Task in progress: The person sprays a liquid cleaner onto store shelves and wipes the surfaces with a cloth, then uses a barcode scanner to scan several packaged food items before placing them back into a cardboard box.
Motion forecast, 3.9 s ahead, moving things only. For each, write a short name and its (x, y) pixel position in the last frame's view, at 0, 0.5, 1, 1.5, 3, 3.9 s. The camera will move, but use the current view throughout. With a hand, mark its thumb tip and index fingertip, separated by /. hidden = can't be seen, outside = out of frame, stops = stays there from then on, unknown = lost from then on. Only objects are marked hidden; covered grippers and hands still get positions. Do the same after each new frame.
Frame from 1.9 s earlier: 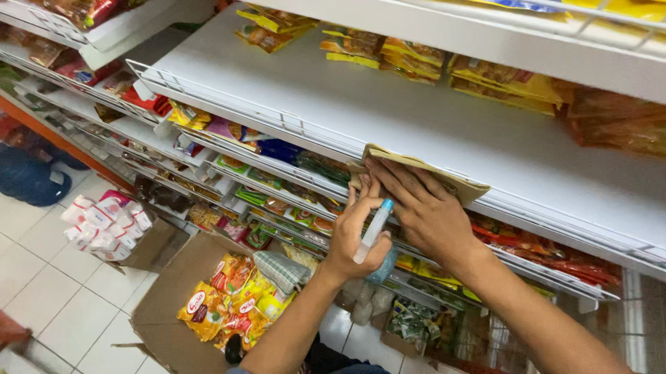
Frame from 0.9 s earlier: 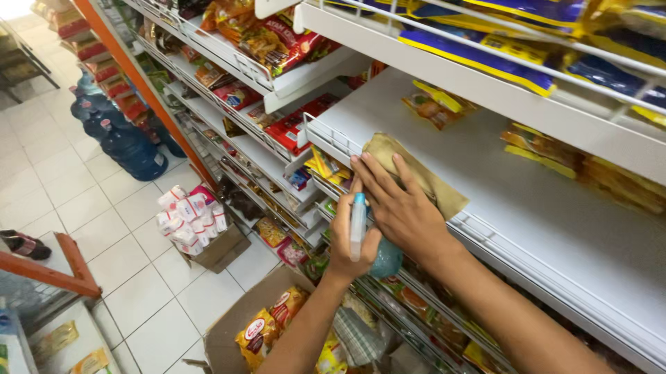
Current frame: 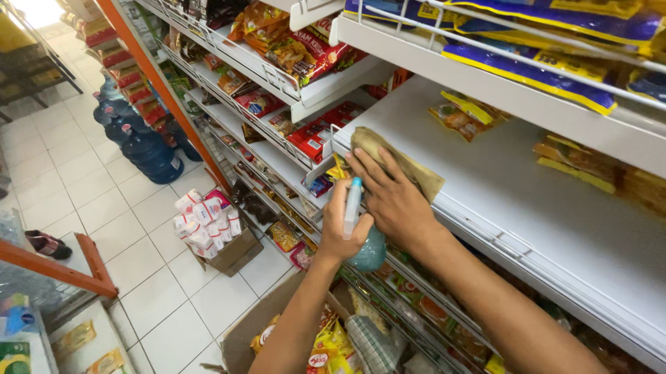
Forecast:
blue spray bottle: (364, 243) (486, 364) outside outside outside (551, 365)
tan cleaning cloth: (398, 164) (559, 280) outside outside outside outside
left hand: (366, 209)/(358, 186) (505, 332)/(505, 296) outside outside outside (617, 351)/(629, 327)
right hand: (373, 206)/(377, 190) (513, 318)/(493, 267) outside outside outside outside

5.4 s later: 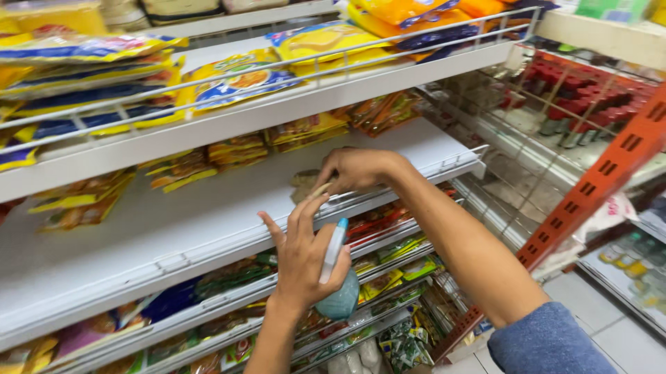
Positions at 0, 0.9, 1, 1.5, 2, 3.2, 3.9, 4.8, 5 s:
blue spray bottle: (337, 287) (369, 275) (368, 276) (366, 276) (354, 277) (254, 310) (274, 316) (369, 255) (369, 253)
tan cleaning cloth: (312, 186) (391, 151) (418, 140) (382, 154) (400, 141) (244, 200) (245, 227) (403, 158) (411, 150)
left hand: (347, 251)/(337, 234) (382, 242)/(375, 221) (381, 242)/(374, 221) (378, 242)/(372, 222) (365, 246)/(361, 226) (254, 276)/(244, 265) (277, 275)/(266, 257) (373, 225)/(364, 210) (376, 222)/(365, 210)
right hand: (331, 198)/(320, 192) (410, 166)/(393, 158) (428, 152)/(416, 146) (397, 166)/(382, 158) (400, 156)/(397, 149) (264, 210)/(252, 210) (265, 225)/(252, 232) (431, 153)/(416, 160) (432, 143)/(424, 150)

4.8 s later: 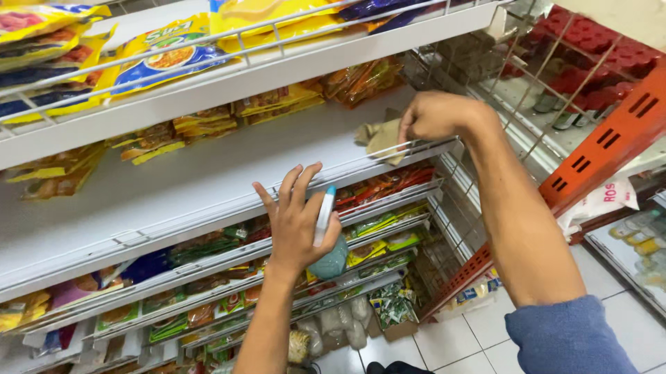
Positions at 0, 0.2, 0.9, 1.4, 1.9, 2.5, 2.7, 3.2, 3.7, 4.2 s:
blue spray bottle: (327, 249) (329, 247) (307, 259) (255, 295) (276, 283) (352, 253) (354, 250) (342, 247) (319, 240) (319, 244)
tan cleaning cloth: (384, 138) (393, 129) (297, 168) (220, 182) (353, 127) (448, 137) (451, 151) (434, 135) (302, 127) (394, 117)
left hand: (335, 218)/(327, 200) (339, 214)/(330, 199) (303, 225)/(292, 211) (251, 256)/(237, 248) (274, 243)/(262, 230) (351, 183)/(345, 191) (351, 181)/(342, 190) (350, 197)/(341, 191) (325, 200)/(314, 184) (326, 204)/(318, 191)
right hand: (415, 135)/(398, 142) (418, 123)/(409, 130) (294, 151)/(311, 166) (236, 188)/(243, 186) (358, 133)/(349, 126) (459, 146)/(455, 131) (464, 157)/(459, 143) (439, 151)/(440, 123) (311, 144)/(299, 132) (397, 123)/(395, 116)

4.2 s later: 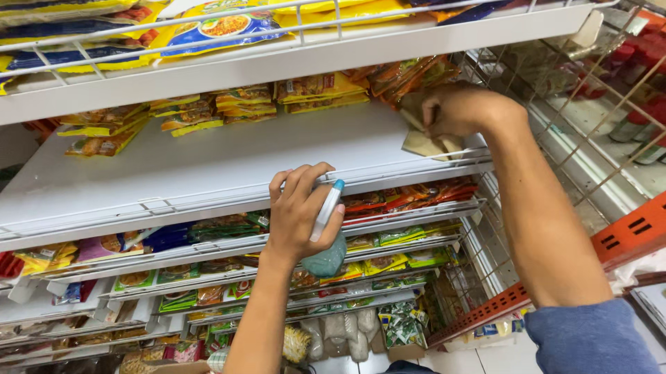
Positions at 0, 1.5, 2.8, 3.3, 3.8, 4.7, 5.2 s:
blue spray bottle: (325, 247) (323, 251) (174, 312) (144, 320) (80, 330) (18, 344) (18, 341)
tan cleaning cloth: (429, 131) (355, 138) (230, 174) (179, 184) (103, 215) outside outside
left hand: (340, 209)/(334, 195) (332, 214)/(325, 198) (181, 268)/(179, 256) (144, 277)/(141, 267) (69, 292)/(69, 282) (13, 302)/(5, 294) (13, 305)/(4, 297)
right hand: (431, 138)/(430, 130) (364, 163)/(346, 134) (239, 196)/(232, 173) (198, 206)/(185, 178) (116, 235)/(110, 212) outside outside

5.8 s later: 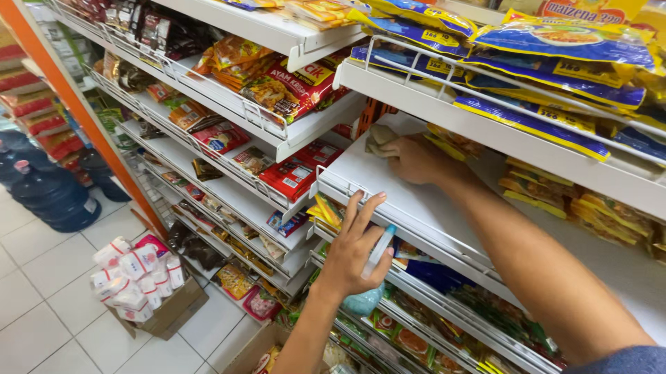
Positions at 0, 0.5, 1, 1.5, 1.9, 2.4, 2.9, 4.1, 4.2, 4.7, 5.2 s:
blue spray bottle: (366, 287) (362, 291) (362, 292) (366, 300) (370, 307) (399, 319) (405, 319) (392, 315) (401, 317) (469, 343) outside
tan cleaning cloth: (382, 141) (377, 147) (407, 161) (434, 177) (451, 209) (478, 224) (453, 217) (454, 218) (486, 205) (564, 235) (648, 300)
left hand: (387, 253)/(383, 239) (385, 256)/(384, 242) (386, 257)/(381, 245) (391, 261)/(387, 248) (394, 266)/(390, 252) (428, 283)/(424, 266) (433, 282)/(429, 264) (422, 283)/(422, 265) (433, 284)/(430, 264) (505, 321)/(504, 297) (562, 352)/(557, 330)
right hand: (391, 164)/(376, 154) (388, 173)/(368, 160) (411, 195)/(394, 182) (431, 204)/(410, 187) (468, 232)/(449, 217) (496, 255)/(471, 235) (478, 253)/(448, 233) (489, 253)/(460, 241) (518, 241)/(486, 226) (591, 279)/(563, 256) outside/(651, 323)

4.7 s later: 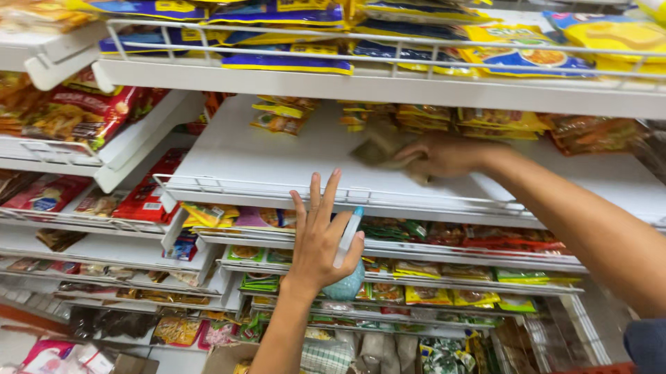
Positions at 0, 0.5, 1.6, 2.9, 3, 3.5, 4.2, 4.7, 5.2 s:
blue spray bottle: (343, 270) (388, 270) (472, 304) (540, 299) (538, 297) (545, 300) (540, 300) (540, 303) (485, 315)
tan cleaning cloth: (385, 145) (453, 163) (626, 249) (580, 255) (553, 254) (596, 261) (580, 262) (593, 266) (552, 266)
left hand: (360, 237)/(353, 219) (406, 235)/(399, 221) (476, 281)/(472, 267) (547, 275)/(538, 259) (544, 275)/(536, 258) (549, 277)/(543, 262) (544, 278)/(537, 262) (545, 281)/(538, 266) (485, 295)/(477, 282)
right hand: (414, 168)/(393, 161) (485, 182)/(463, 177) (605, 270)/(613, 255) (565, 260)/(594, 248) (544, 263)/(562, 247) (584, 261)/(613, 253) (571, 267)/(589, 250) (584, 270)/(597, 256) (541, 277)/(543, 261)

